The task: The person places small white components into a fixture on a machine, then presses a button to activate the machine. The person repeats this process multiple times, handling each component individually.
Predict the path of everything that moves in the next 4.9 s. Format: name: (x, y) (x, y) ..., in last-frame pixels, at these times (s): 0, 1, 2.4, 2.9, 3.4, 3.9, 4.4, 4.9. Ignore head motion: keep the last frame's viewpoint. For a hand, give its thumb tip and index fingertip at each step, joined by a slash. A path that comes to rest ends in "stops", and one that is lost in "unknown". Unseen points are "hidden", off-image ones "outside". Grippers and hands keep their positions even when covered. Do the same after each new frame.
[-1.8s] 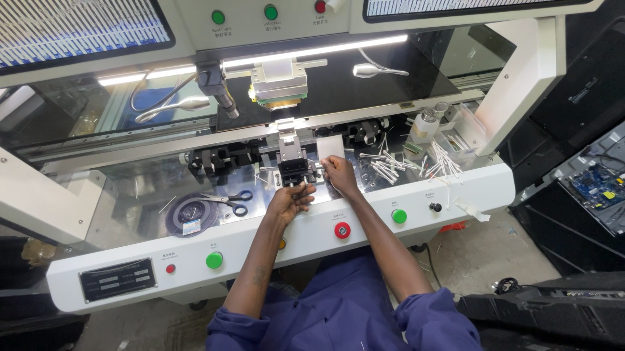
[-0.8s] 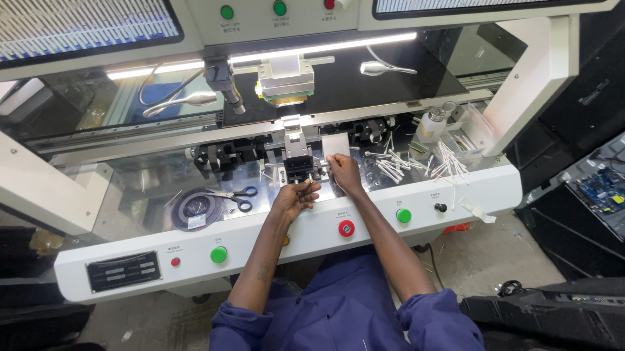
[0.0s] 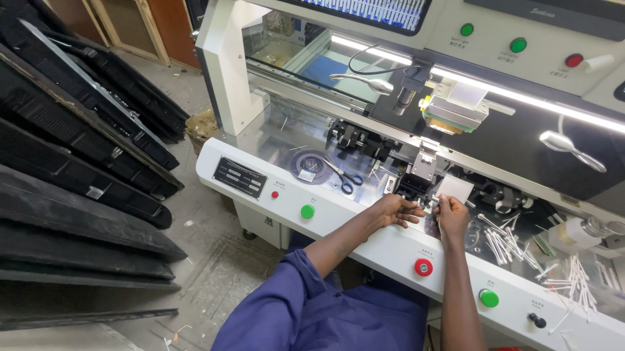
silver micrometer adjustment knob: (436, 199) (449, 200) (446, 199) (441, 197) (438, 195) (439, 195) (449, 201) (448, 199)
small metal adjustment knob: (410, 199) (420, 206) (417, 205) (413, 203) (413, 197) (413, 196) (422, 203) (421, 204)
right hand: (442, 196)/(435, 200) (455, 196)/(447, 201) (450, 195)/(444, 200) (445, 195)/(439, 196) (442, 193)/(435, 195) (443, 191)/(438, 193) (454, 198)/(448, 199) (453, 195)/(446, 198)

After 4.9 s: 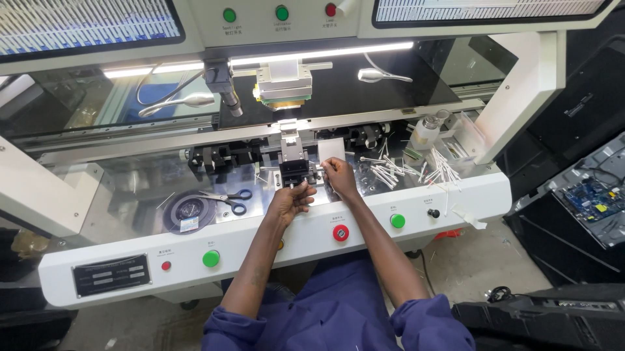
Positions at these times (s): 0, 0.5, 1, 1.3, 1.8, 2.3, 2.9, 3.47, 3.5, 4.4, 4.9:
silver micrometer adjustment knob: (321, 167) (319, 168) (319, 168) (319, 168) (318, 169) (318, 169) (309, 170) stops

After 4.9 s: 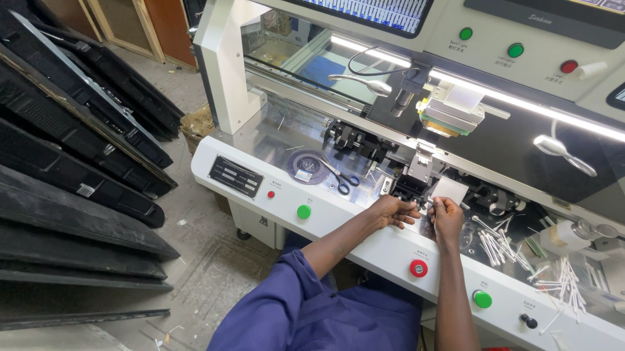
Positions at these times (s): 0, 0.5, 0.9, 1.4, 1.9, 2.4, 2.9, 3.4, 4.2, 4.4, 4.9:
silver micrometer adjustment knob: (431, 201) (432, 201) (433, 201) (434, 201) (444, 208) (443, 204) (434, 200) (439, 205) stops
small metal adjustment knob: (406, 201) (407, 201) (409, 202) (410, 203) (418, 212) (416, 209) (411, 202) (416, 207) stops
right hand: (436, 197)/(430, 200) (436, 197)/(430, 201) (439, 196)/(431, 203) (441, 198)/(433, 206) (450, 203)/(442, 209) (448, 200)/(439, 207) (439, 197)/(431, 203) (445, 201)/(438, 205) stops

